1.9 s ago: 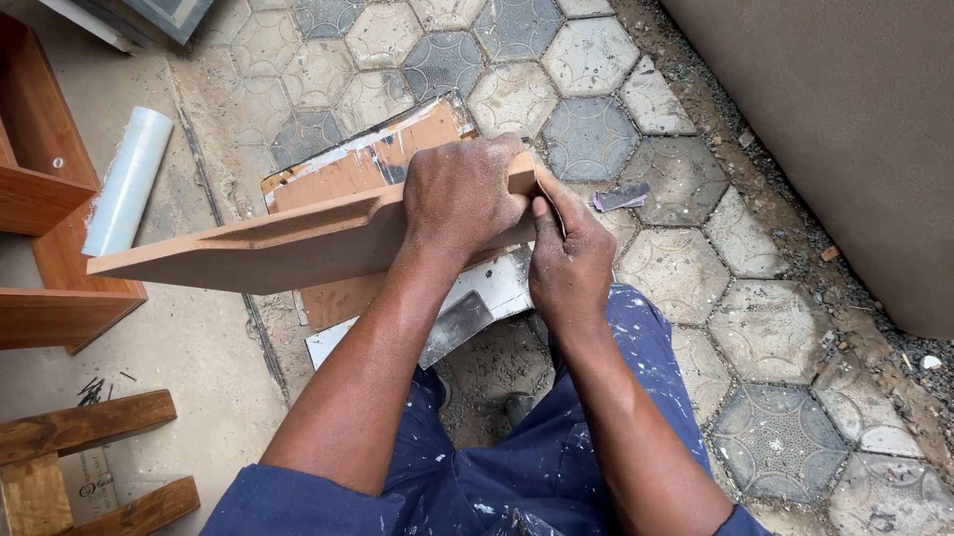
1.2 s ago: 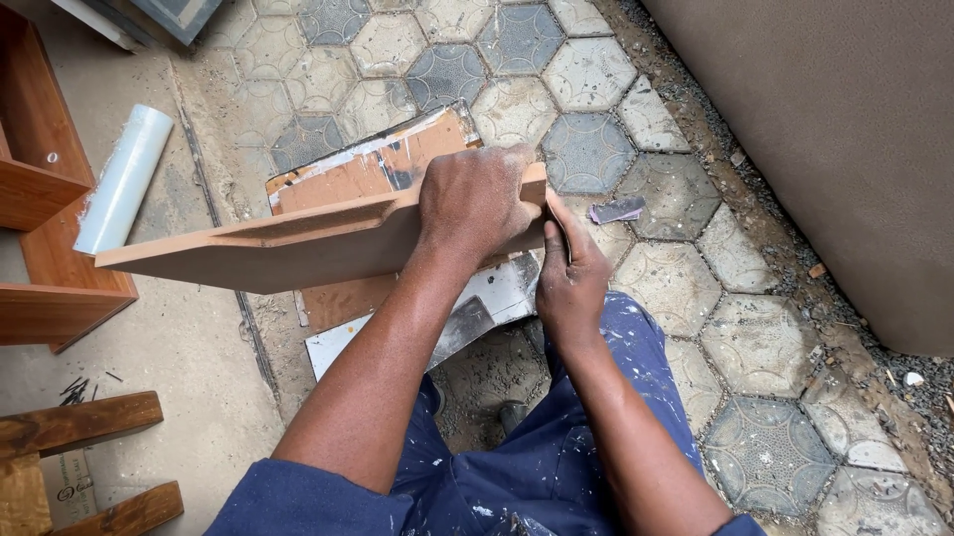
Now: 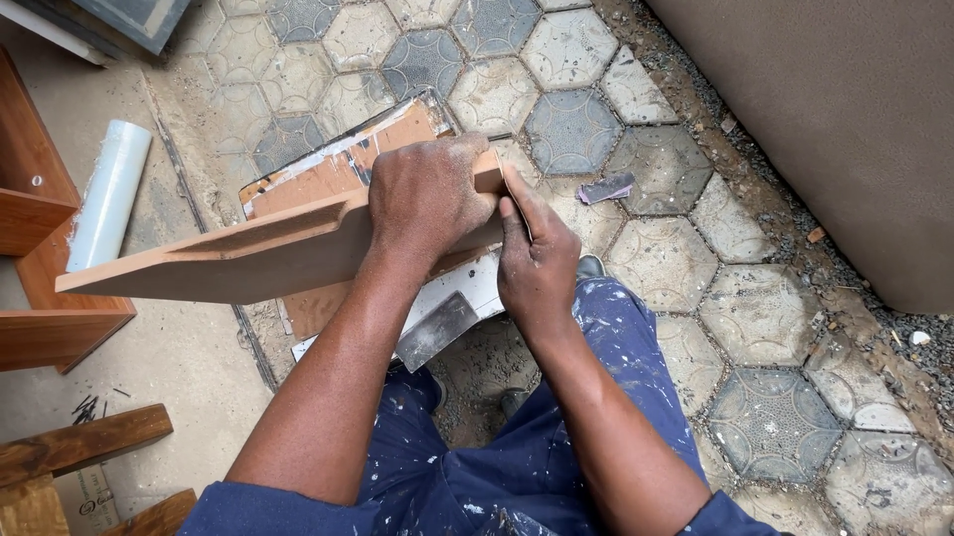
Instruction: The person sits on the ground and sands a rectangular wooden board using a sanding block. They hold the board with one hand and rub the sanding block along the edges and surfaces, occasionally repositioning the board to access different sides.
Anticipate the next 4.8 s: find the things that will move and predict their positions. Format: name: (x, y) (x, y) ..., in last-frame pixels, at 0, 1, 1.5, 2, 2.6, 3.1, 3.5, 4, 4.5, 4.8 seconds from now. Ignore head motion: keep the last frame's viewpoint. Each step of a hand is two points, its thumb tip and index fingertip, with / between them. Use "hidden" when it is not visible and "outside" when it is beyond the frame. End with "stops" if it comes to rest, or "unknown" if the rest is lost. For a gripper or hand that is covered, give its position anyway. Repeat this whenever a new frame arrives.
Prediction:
light brown wooden board with notch: (295, 250) (298, 254) (299, 246) (298, 247) (298, 247) (290, 249) (284, 250) (277, 250) (270, 275) (290, 273)
grey square sanding pad: (514, 201) (524, 236) (532, 233) (535, 234) (530, 243) (513, 227) (480, 165) (506, 188) (495, 222) (554, 218)
left hand: (489, 187)/(481, 163) (494, 195)/(483, 169) (489, 186)/(475, 162) (492, 188)/(476, 166) (491, 189)/(475, 167) (486, 183)/(485, 163) (482, 100)/(494, 131) (474, 105)/(496, 120) (456, 140)/(466, 99) (440, 224)/(400, 207)
right hand: (507, 198)/(506, 163) (516, 237)/(519, 203) (531, 243)/(530, 214) (526, 233)/(520, 209) (522, 245)/(518, 219) (501, 237)/(516, 184) (446, 191)/(506, 133) (492, 193)/(507, 143) (492, 220)/(472, 178) (510, 231)/(477, 180)

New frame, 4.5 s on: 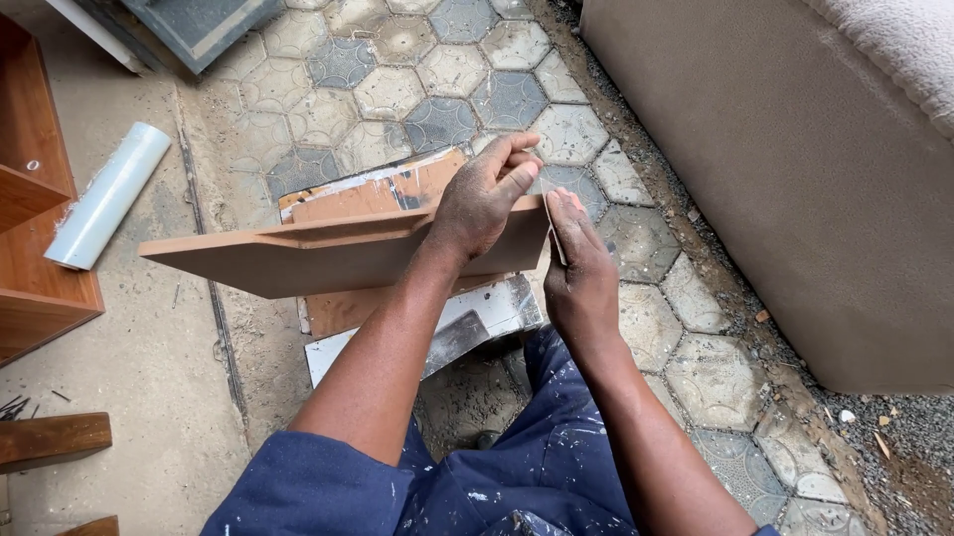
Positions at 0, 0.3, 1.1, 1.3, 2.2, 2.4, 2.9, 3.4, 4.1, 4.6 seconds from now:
light brown wooden board with notch: (355, 250) (359, 256) (368, 265) (345, 264) (361, 276) (370, 273) (376, 283) (382, 267) (398, 165) (371, 237)
grey square sanding pad: (555, 229) (597, 235) (594, 233) (529, 248) (530, 253) (440, 262) (370, 265) (342, 262) (401, 242) (418, 216)
left hand: (533, 165)/(539, 140) (494, 234)/(463, 216) (491, 233)/(465, 220) (448, 232)/(441, 232) (389, 254)/(367, 254) (383, 248)/(365, 247) (306, 269)/(281, 253) (391, 252)/(377, 247) (339, 183)/(332, 190) (293, 234)/(301, 250)
right hand: (551, 229)/(544, 194) (558, 243)/(542, 198) (552, 247)/(526, 198) (504, 284)/(474, 230) (494, 277)/(474, 221) (413, 298)/(381, 254) (356, 307)/(311, 267) (365, 279)/(334, 260) (403, 227)/(402, 207) (436, 193)/(475, 182)

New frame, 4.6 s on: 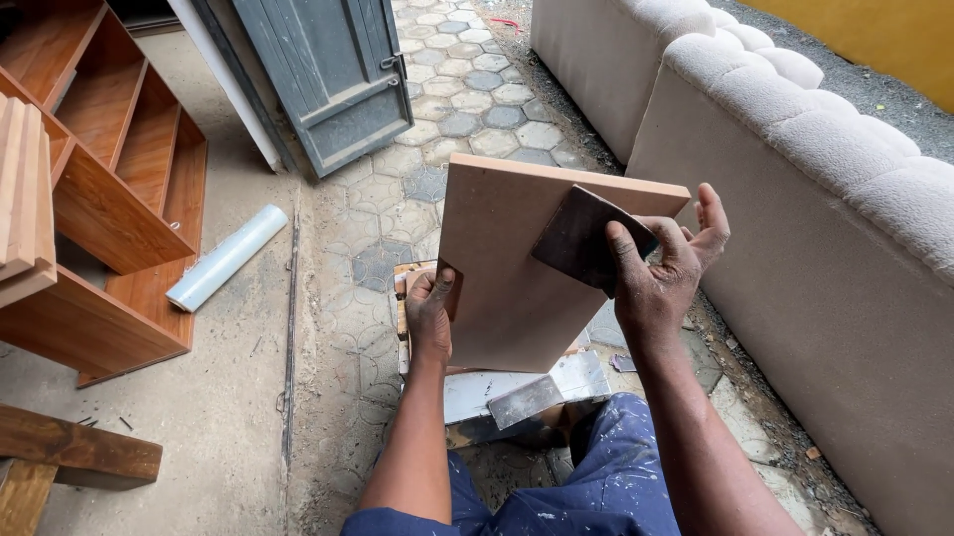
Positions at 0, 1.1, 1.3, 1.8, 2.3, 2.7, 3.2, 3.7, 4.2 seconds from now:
light brown wooden board with notch: (529, 268) (492, 279) (483, 282) (464, 279) (488, 281) (483, 277) (499, 276) (513, 275) (514, 248)
grey square sanding pad: (592, 241) (635, 224) (574, 221) (516, 211) (563, 205) (504, 223) (598, 239) (591, 251) (602, 270)
left hand: (451, 271)/(449, 286) (431, 191)/(377, 173) (399, 193)/(392, 212) (314, 226)/(381, 191) (347, 215)/(369, 194) (354, 208)/(380, 215) (569, 175)/(548, 201) (578, 172)/(547, 207) (590, 208)/(553, 188)
right hand: (610, 226)/(631, 225) (665, 219)/(671, 228) (555, 235)/(555, 211) (530, 258)/(516, 177) (561, 261)/(566, 167) (519, 276)/(486, 197) (567, 243)/(624, 190) (582, 265)/(610, 218) (591, 266)/(594, 235)

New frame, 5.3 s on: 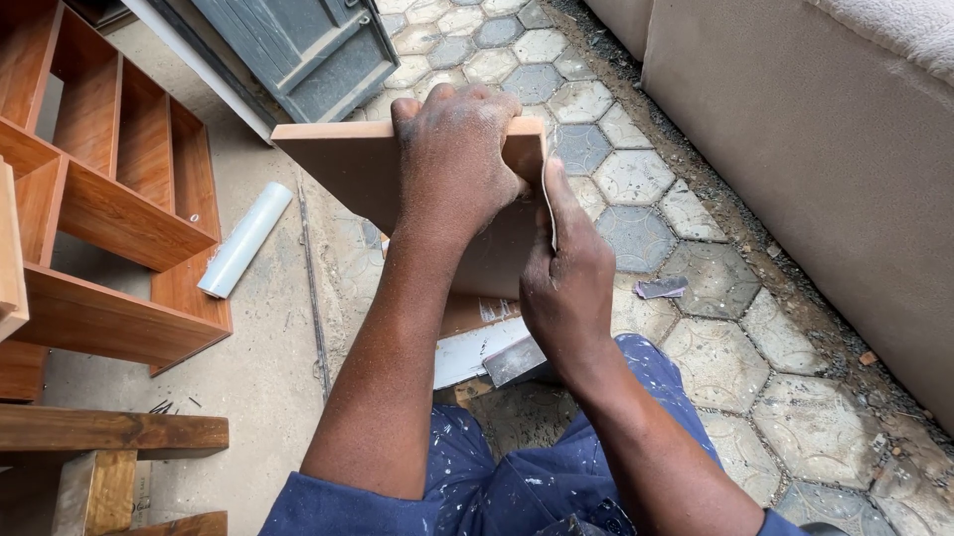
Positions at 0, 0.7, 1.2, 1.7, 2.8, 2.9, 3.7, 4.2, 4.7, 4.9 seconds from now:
light brown wooden board with notch: (455, 208) (443, 209) (435, 202) (455, 186) (459, 191) (456, 192) (454, 196) (461, 198) (453, 214) (459, 217)
grey square sanding pad: (550, 205) (592, 234) (523, 256) (533, 266) (542, 253) (545, 259) (551, 253) (544, 222) (586, 245) (630, 230)
left hand: (511, 171)/(509, 142) (483, 165)/(489, 160) (504, 103)/(488, 171) (530, 92)/(507, 151) (520, 77)/(522, 151) (515, 77)/(516, 154) (511, 82)/(509, 155) (519, 80)/(506, 145) (517, 71)/(515, 131) (553, 62)/(527, 122)
right hand: (544, 217)/(550, 163) (595, 214)/(619, 180) (513, 228)/(541, 191) (532, 218)/(576, 229) (537, 215)/(579, 218) (538, 219)/(585, 225) (541, 220)/(591, 222) (533, 185)/(590, 187) (594, 209)/(636, 216) (634, 223)/(665, 220)

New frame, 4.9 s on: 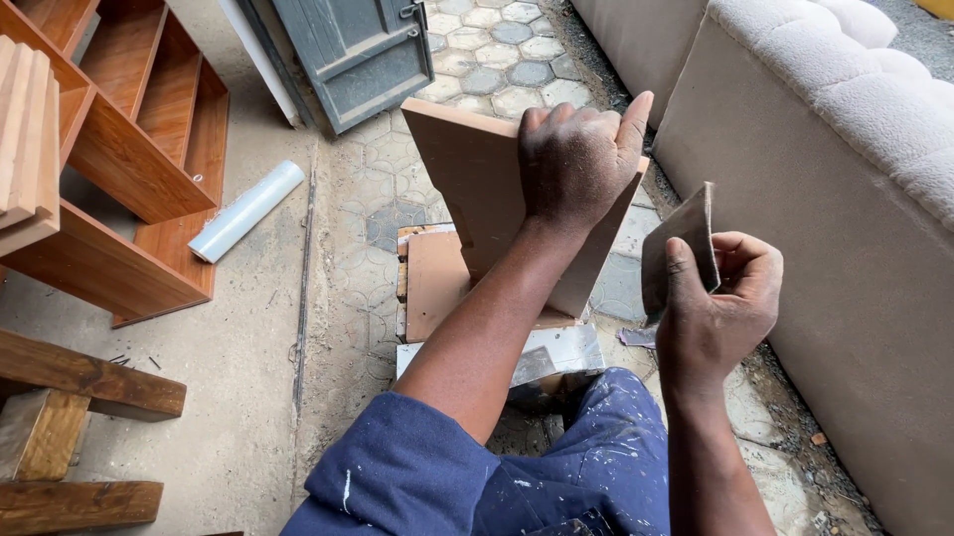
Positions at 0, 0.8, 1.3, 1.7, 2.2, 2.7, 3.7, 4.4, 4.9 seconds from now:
light brown wooden board with notch: (525, 211) (539, 197) (543, 192) (541, 188) (542, 175) (555, 183) (555, 188) (553, 185) (552, 177)
grey square sanding pad: (678, 250) (621, 249) (640, 181) (642, 189) (617, 187) (603, 251) (605, 286) (591, 310) (615, 255)
left hand: (647, 96)/(605, 142) (652, 118)/(613, 150) (657, 114)/(612, 149) (653, 124)/(623, 138) (652, 121)/(617, 142) (641, 185)/(633, 112) (623, 223)/(623, 94) (626, 213)/(632, 88) (625, 213)/(638, 85)
right hand: (683, 245)/(712, 246) (617, 246)/(619, 199) (632, 191)/(658, 134) (633, 185)/(653, 131) (613, 188)/(654, 138) (594, 279)/(625, 218) (594, 282)/(605, 264) (588, 325)/(593, 294) (604, 261)/(622, 223)

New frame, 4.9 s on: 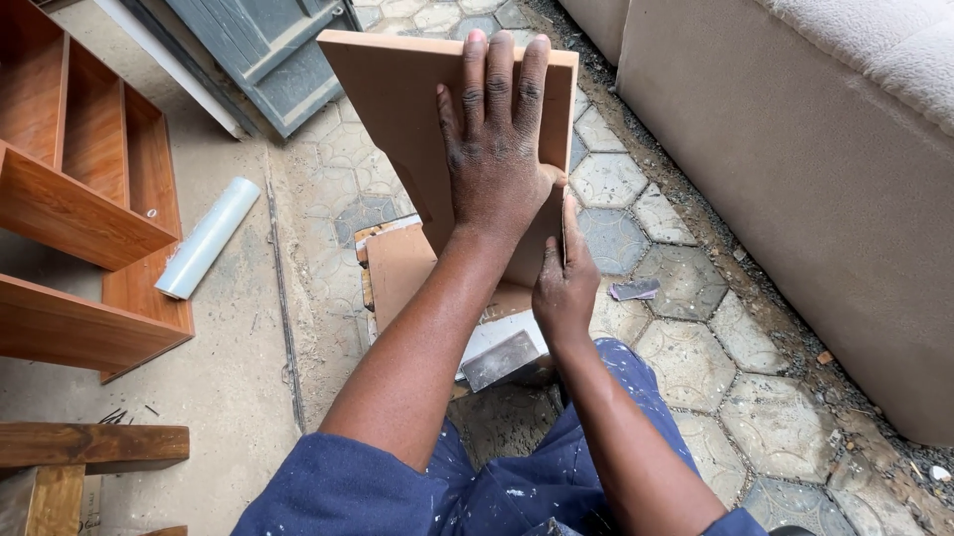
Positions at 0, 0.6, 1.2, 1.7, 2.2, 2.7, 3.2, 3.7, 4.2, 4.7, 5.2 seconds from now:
light brown wooden board with notch: (474, 164) (472, 170) (419, 219) (466, 320) (466, 333) (476, 324) stops
grey square sanding pad: (565, 232) (565, 250) (535, 263) (454, 306) (449, 325) (542, 301) (562, 294) (572, 306) (591, 322) (532, 353) (579, 337)
left hand: (567, 185)/(539, 42) (553, 164)/(538, 46) (501, 181)/(433, 132) (363, 317)/(317, 314) (425, 332)/(417, 321) (472, 308)/(462, 307) (482, 314)/(460, 303) (486, 325)/(462, 315) (504, 325)/(480, 311) (497, 314)/(479, 311) (505, 330)/(479, 315)
right hand: (555, 241)/(566, 196) (557, 260)/(561, 217) (532, 259)/(522, 247) (454, 315)/(457, 308) (448, 335)/(439, 323) (510, 320)/(500, 282) (550, 324)/(514, 287) (576, 281)/(597, 268) (570, 286)/(619, 283) (525, 305)/(540, 314) (566, 293)/(582, 302)

